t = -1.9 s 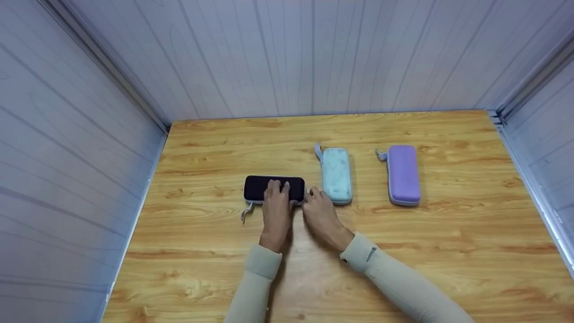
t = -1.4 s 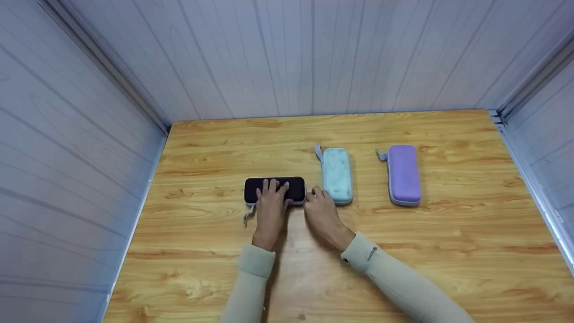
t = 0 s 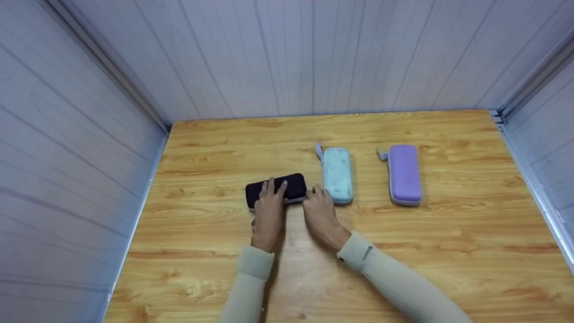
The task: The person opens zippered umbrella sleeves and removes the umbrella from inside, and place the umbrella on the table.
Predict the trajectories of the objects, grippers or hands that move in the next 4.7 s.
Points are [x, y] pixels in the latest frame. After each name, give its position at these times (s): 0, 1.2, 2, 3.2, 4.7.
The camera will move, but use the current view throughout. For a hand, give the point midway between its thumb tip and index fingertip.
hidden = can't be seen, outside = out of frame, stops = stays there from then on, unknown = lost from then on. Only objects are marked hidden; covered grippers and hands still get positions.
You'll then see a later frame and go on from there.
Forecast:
right hand: [306, 199] [301, 200] [301, 199] [294, 197] [283, 199]

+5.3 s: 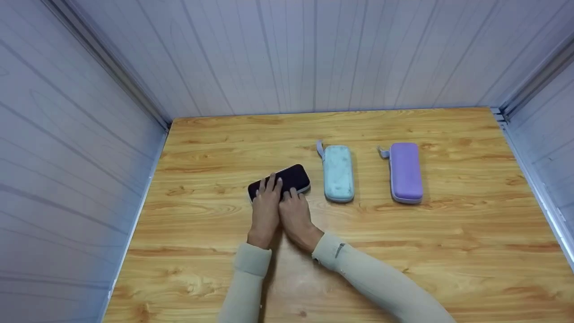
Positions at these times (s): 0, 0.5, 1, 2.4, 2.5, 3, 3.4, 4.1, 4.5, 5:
right hand: [279, 199] [281, 200] [280, 200] [274, 202] [274, 202] [277, 206] [283, 202] [287, 184] stops

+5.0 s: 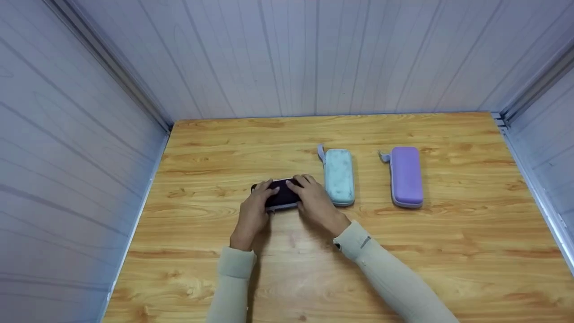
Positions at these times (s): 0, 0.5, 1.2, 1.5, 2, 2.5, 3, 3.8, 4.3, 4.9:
left hand: [270, 197] [270, 193] [276, 186] [277, 185] [278, 183] [281, 182] [283, 181] [288, 181] stops
right hand: [288, 189] [288, 190] [288, 192] [288, 193] [291, 196] [292, 199] [290, 200] [290, 204] stops

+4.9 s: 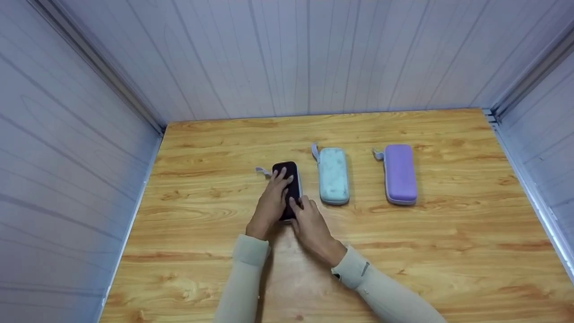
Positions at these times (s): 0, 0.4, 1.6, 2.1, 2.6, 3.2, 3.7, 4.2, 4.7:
black zippered umbrella case: [287, 191] [287, 191] [285, 190] [284, 188] [281, 186] [277, 184] stops
left hand: [286, 182] [286, 187] [285, 194] [276, 193] [268, 191] [259, 190] [251, 194] stops
right hand: [288, 206] [298, 203] [303, 198] [303, 198] [301, 195] [302, 190] [302, 190] [295, 181] [273, 190]

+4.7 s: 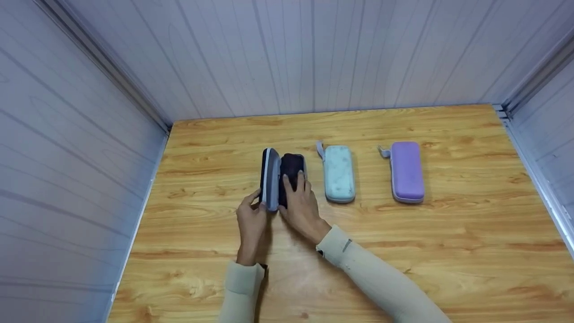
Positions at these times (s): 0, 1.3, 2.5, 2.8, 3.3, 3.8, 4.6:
black zippered umbrella case: [280, 180] [280, 181] [278, 183] [275, 183] [263, 181] [253, 177] [250, 172]
black folded umbrella: [292, 180] [292, 179] [298, 169] [308, 164] [307, 167] [302, 173] [295, 173]
left hand: [260, 193] [260, 191] [257, 192] [250, 192] [236, 191] [226, 188] [225, 183]
right hand: [278, 188] [278, 191] [286, 184] [294, 179] [295, 181] [289, 187] [281, 186]

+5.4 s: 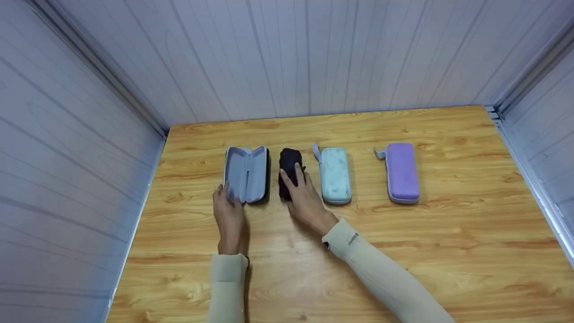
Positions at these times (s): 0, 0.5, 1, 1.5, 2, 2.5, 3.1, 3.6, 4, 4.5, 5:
mint patterned umbrella case: [335, 175] [335, 175] [335, 175] [335, 175] [335, 175] [335, 176] [334, 180] [333, 184] [332, 186] stops
left hand: [229, 189] [248, 190] [286, 190] [320, 193] [340, 194] [343, 198] [338, 203] [332, 202] [331, 202] [329, 206] [327, 209]
right hand: [283, 184] [301, 183] [330, 173] [345, 169] [353, 166] [356, 165] [359, 163] [358, 164] [358, 164] [356, 164] [353, 164]

